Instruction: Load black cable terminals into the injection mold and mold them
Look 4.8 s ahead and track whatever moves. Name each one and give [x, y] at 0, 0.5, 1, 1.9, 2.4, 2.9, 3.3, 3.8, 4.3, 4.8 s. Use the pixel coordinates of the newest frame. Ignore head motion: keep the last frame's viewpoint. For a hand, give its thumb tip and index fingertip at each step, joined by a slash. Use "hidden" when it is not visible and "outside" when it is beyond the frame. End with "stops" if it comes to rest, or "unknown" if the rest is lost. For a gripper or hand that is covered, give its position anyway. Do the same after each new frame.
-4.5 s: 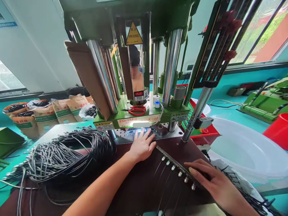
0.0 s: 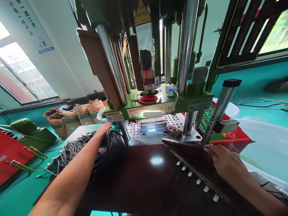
metal terminal holder bar: [198, 175] [198, 175] [178, 150] [155, 122] stops
small bunch of black cables with terminals: [185, 189] [185, 189] [173, 175] [153, 154] [154, 144] [155, 142] [154, 150] [155, 149] stops
right hand: [209, 150]/[203, 149] [212, 161]/[207, 155] unknown

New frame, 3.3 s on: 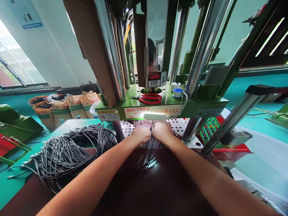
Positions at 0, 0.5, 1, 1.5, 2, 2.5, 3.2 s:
right hand: [153, 127]/[153, 127] [152, 126]/[152, 126] [161, 125]/[159, 122] [161, 126]/[159, 124] [156, 128]/[155, 127] [161, 127]/[159, 124] [154, 128]/[153, 122]

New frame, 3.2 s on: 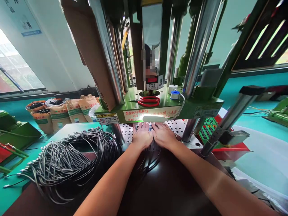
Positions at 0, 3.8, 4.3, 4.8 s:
large bundle of black cables: [74, 161] [74, 161] [77, 169] [82, 167]

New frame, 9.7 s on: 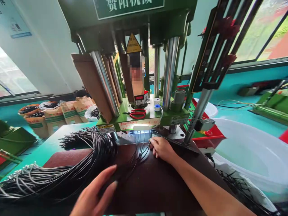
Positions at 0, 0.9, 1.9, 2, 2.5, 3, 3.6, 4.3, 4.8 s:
small bunch of black cables with terminals: [140, 151] [143, 139] [143, 142] stops
left hand: [109, 188]/[109, 171] [149, 142]/[149, 140] stops
right hand: [149, 139]/[151, 148] [149, 139]/[149, 141] [151, 140]/[149, 145] [151, 141]/[149, 146] [151, 142]/[149, 146] [151, 142]/[150, 147] stops

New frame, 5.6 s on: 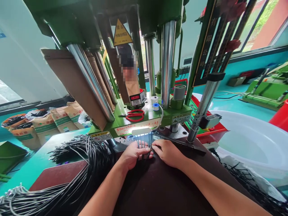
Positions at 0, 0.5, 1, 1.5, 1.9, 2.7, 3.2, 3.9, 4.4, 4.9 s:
right hand: [153, 146]/[151, 152] [153, 147]/[150, 152] [153, 146]/[151, 152] [153, 147]/[151, 152] [153, 147]/[151, 152] [153, 147]/[151, 152] [153, 146]/[151, 152] [156, 139]/[152, 139] [135, 117]/[135, 116] [131, 119]/[133, 121]

